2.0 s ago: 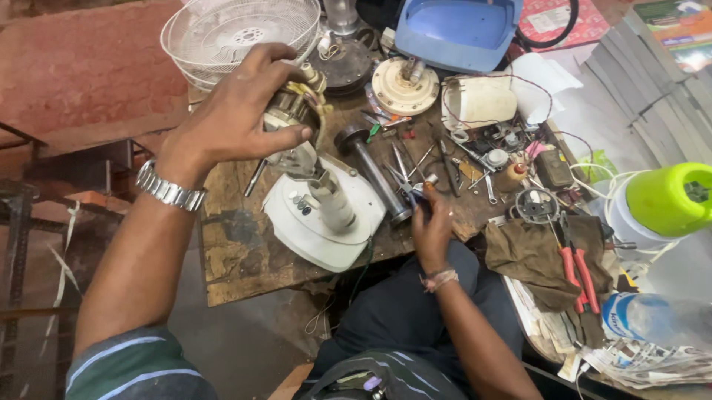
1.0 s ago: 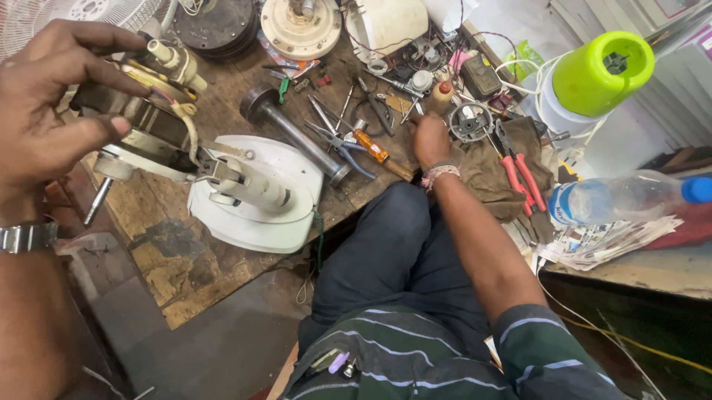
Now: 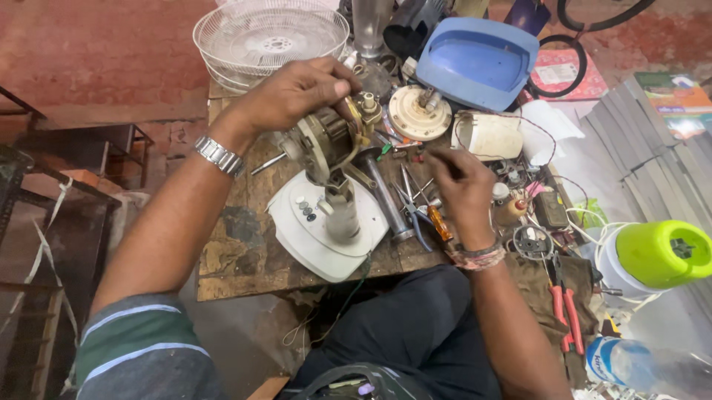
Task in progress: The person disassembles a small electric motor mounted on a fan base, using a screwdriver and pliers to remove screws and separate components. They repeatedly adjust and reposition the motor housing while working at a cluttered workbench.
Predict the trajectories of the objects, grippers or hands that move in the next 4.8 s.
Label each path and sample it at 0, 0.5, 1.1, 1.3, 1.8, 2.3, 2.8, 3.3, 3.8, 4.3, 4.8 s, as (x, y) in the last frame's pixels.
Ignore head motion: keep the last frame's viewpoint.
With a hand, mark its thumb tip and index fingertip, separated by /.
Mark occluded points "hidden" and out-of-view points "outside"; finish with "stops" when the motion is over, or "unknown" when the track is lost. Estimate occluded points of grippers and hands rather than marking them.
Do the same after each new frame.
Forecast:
table fan with exposed motor and white base: (329, 167) (316, 172) (324, 169) (326, 171) (327, 174) (327, 175) (326, 174) (324, 178) (323, 170) (314, 172) (321, 177)
right hand: (434, 163)/(433, 153) (320, 147)/(315, 135) (333, 152)/(334, 145) (330, 151)/(335, 143) (330, 154)/(334, 146) (328, 151)/(329, 144) (333, 154)/(333, 147) (326, 156)/(333, 148) (345, 142)/(341, 128) (321, 153)/(321, 146) (322, 155)/(328, 150)

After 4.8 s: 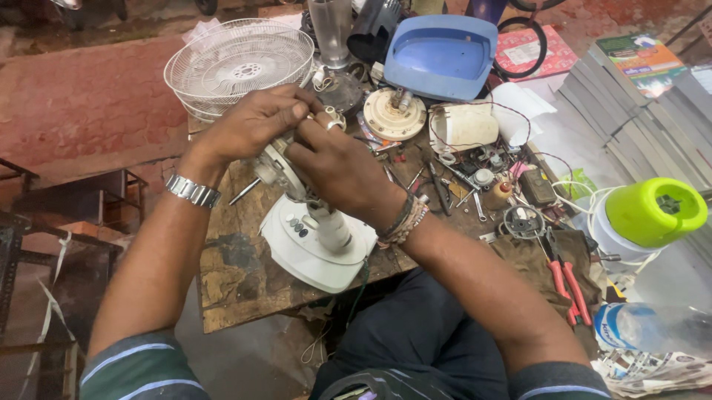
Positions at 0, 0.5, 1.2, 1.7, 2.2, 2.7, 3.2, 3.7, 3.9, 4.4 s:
table fan with exposed motor and white base: (297, 187) (299, 189) (292, 186) (290, 185) (290, 185) (299, 184) (327, 194) (309, 193) (305, 195) (301, 194)
orange-handled screwdriver: hidden (421, 214) (421, 214) (421, 214) (421, 214) (425, 218) (439, 202) (410, 242) (397, 248) (388, 236)
left hand: (304, 111)/(314, 128) (305, 114)/(312, 133) (302, 115)/(312, 136) (303, 115)/(309, 133) (304, 135)/(304, 133) (287, 151)/(282, 132) (269, 164)/(263, 148) (264, 175)/(268, 164) (261, 176)/(264, 166) (260, 176)/(259, 166)
right hand: (294, 165)/(298, 159) (301, 169)/(299, 161) (307, 176)/(293, 162) (307, 176)/(291, 160) (310, 182)/(296, 170) (442, 227)/(443, 215) (443, 214)/(447, 199) (435, 264)/(442, 232) (428, 272)/(428, 239) (421, 243)/(420, 224)

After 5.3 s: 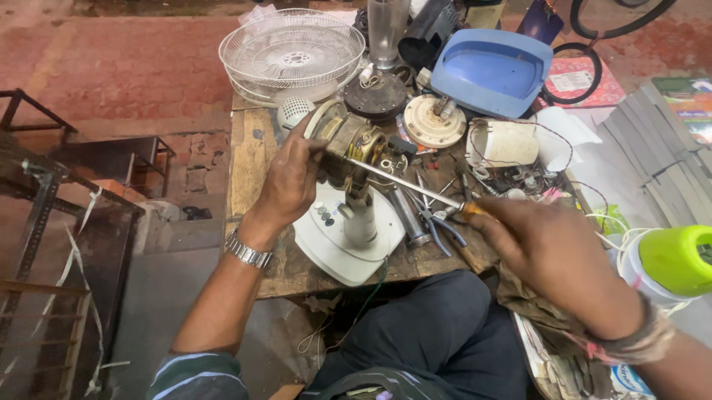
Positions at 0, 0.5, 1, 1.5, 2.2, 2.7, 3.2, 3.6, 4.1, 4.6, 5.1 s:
orange-handled screwdriver: (462, 207) (455, 215) (469, 203) (465, 209) (473, 202) (475, 200) (473, 198) (472, 197) (472, 201) (473, 204) (473, 195)
left hand: (318, 152)/(319, 142) (318, 154)/(316, 130) (318, 151)/(318, 108) (321, 154)/(322, 134) (324, 154)/(330, 140) (324, 155)/(328, 143) (325, 151)/(324, 123) (324, 152)/(325, 141) (326, 151)/(322, 142) (325, 153)/(324, 121) (323, 151)/(324, 140)
right hand: (484, 226)/(483, 205) (469, 234)/(464, 218) (477, 233)/(482, 201) (506, 197)/(485, 219) (508, 204)/(484, 202) (493, 205)/(494, 181) (488, 217)/(494, 188) (498, 221)/(507, 194) (498, 214)/(505, 196) (486, 223)/(482, 204) (495, 210)/(505, 192)

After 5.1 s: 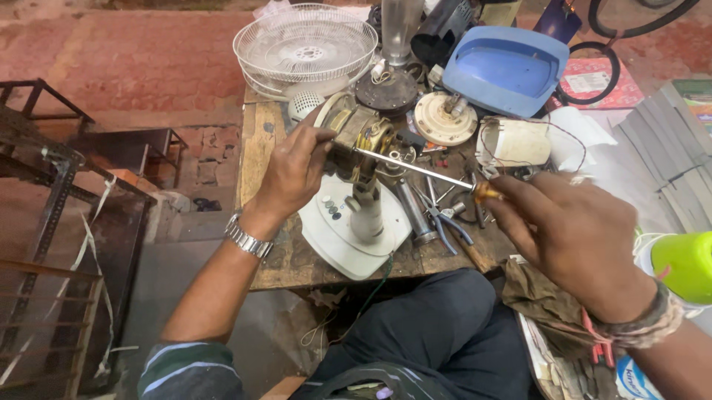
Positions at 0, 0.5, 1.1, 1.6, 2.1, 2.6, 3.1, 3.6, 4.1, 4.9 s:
table fan with exposed motor and white base: (358, 160) (364, 162) (373, 162) (371, 162) (365, 166) stops
orange-handled screwdriver: (473, 189) (491, 179) (492, 167) (496, 163) (490, 176) (487, 180) stops
left hand: (328, 144)/(330, 132) (336, 147)/(341, 133) (345, 145)/(344, 138) (343, 147)/(341, 138) (337, 151)/(333, 143) (335, 152)/(334, 132) (335, 151)/(334, 134) (339, 152)/(336, 136) (337, 151)/(335, 133) (338, 150)/(334, 130)
right hand: (495, 205)/(506, 187) (580, 179)/(581, 179) (567, 159)/(550, 161) (560, 179)/(562, 153) (575, 164)/(541, 168) (564, 177)/(552, 171) (543, 217)/(555, 190) (535, 215)/(547, 189) (553, 196)/(546, 182) (558, 189)/(563, 174)

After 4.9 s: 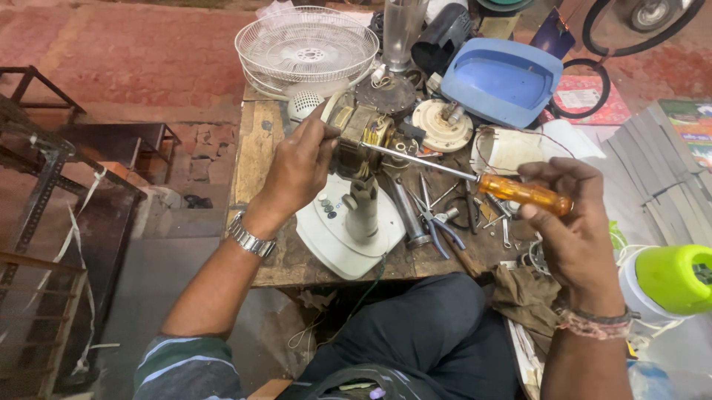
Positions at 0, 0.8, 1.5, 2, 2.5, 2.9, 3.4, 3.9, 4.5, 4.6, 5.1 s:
table fan with exposed motor and white base: (358, 161) (362, 160) (363, 159) (360, 154) (367, 166) (359, 161) (372, 149) (379, 150) (368, 148) (368, 148) (362, 165)
orange-handled screwdriver: (477, 180) (480, 177) (467, 194) (503, 211) (454, 272) (422, 238) (441, 228) stops
red-handled pliers: hidden hidden hidden (581, 326) (581, 326) (581, 326) (581, 326) (572, 298) (521, 266) (427, 260) (277, 184)
left hand: (335, 140)/(332, 120) (337, 140)/(333, 115) (346, 149)/(336, 114) (381, 157)/(338, 107) (347, 144)/(327, 124) (333, 146)/(312, 127) (340, 140)/(317, 119) (351, 139)/(329, 121) (401, 236)/(388, 199) (426, 276)/(417, 218) (288, 213)/(253, 186)
right hand: (544, 187)/(549, 172) (547, 185)/(568, 164) (501, 222)/(505, 197) (524, 239)/(518, 224) (462, 287)/(471, 276) (421, 264)/(427, 241) (480, 259)/(486, 248) (562, 324)/(587, 315) (507, 284)/(525, 261) (422, 284)/(424, 257) (373, 198)/(399, 146)

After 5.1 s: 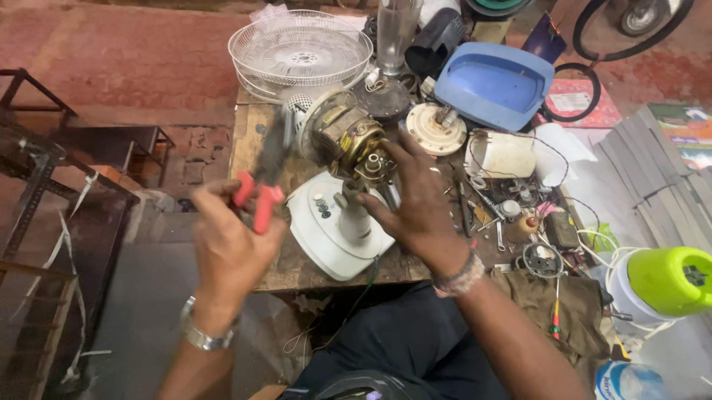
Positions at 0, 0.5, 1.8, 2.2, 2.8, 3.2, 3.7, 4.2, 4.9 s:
table fan with exposed motor and white base: (352, 164) (367, 152) (363, 150) (353, 163) (360, 161) (360, 161) (370, 158) (385, 163) (367, 149)
orange-handled screwdriver: (435, 229) (435, 229) (435, 229) (435, 229) (435, 229) (435, 229) (435, 229) (433, 232) (503, 192)
red-handled pliers: (263, 183) (319, 249) (243, 201) (267, 119) (289, 127) (293, 126) (264, 120) (280, 124) (274, 108)
left hand: (275, 214)/(237, 185) (317, 275)/(324, 248) (155, 199)/(219, 173) (265, 116)/(239, 58) (298, 133)/(270, 84) (293, 129)/(244, 50) (238, 122)/(214, 61) (254, 124)/(223, 55) (258, 116)/(236, 47)
right hand: (363, 198)/(390, 145) (366, 252)/(352, 231) (358, 167)/(371, 82) (368, 173)/(376, 108) (373, 173)/(386, 108) (368, 169)/(383, 106) (461, 239)/(473, 230) (444, 248)/(447, 229) (508, 216)/(521, 194)

